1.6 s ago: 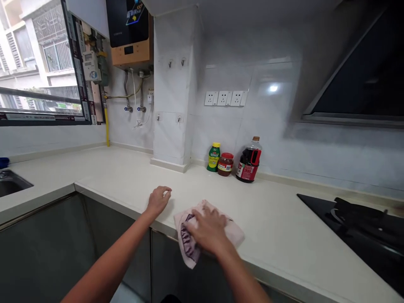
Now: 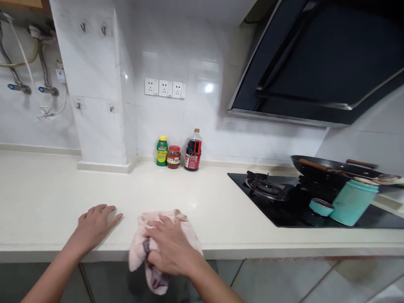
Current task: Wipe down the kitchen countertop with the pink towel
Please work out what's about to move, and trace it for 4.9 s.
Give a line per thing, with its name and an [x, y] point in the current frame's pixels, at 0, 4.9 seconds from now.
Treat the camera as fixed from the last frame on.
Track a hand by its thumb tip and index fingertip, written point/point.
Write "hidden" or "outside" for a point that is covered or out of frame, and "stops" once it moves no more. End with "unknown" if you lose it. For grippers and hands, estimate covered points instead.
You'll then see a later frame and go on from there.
pink towel: [163, 246] [235, 199]
right hand: [152, 257]/[145, 239] [231, 197]/[230, 190]

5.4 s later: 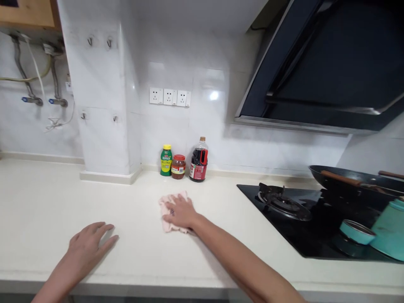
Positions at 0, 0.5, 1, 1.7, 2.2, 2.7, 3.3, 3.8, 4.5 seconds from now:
pink towel: [175, 213] [242, 245] [245, 216] [209, 192] [162, 217] [233, 194] [278, 264] [234, 215] [173, 256]
left hand: [110, 238]/[110, 229] [115, 237]/[117, 230] [158, 215]/[160, 212] [160, 215]/[162, 213] [147, 198]/[148, 204] [150, 202]/[149, 205] [151, 209]/[152, 209] [156, 210]/[157, 209] [154, 208]/[155, 207]
right hand: [164, 219]/[166, 205] [235, 244]/[228, 231] [238, 213]/[234, 208] [200, 190]/[203, 185] [161, 221]/[154, 212] [225, 197]/[226, 192] [273, 269]/[267, 249] [228, 211]/[228, 204] [175, 250]/[170, 236]

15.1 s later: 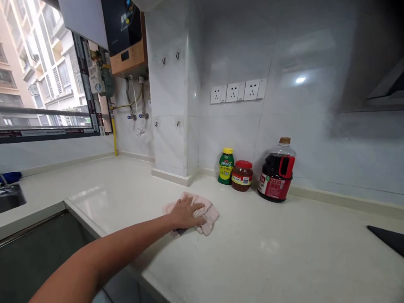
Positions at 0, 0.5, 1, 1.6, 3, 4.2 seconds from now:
pink towel: [193, 214] [204, 187] [301, 239] outside [289, 282] outside
left hand: [206, 220]/[204, 205] [217, 190]/[210, 182] [349, 264]/[320, 235] outside outside/[312, 266] outside

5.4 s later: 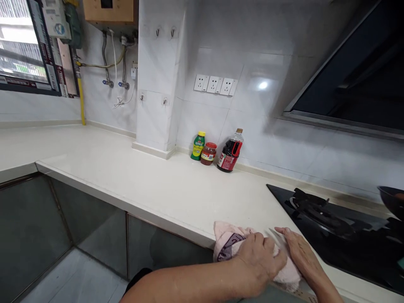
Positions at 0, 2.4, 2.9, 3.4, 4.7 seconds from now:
pink towel: [252, 254] hidden [197, 233] [107, 199] [240, 245]

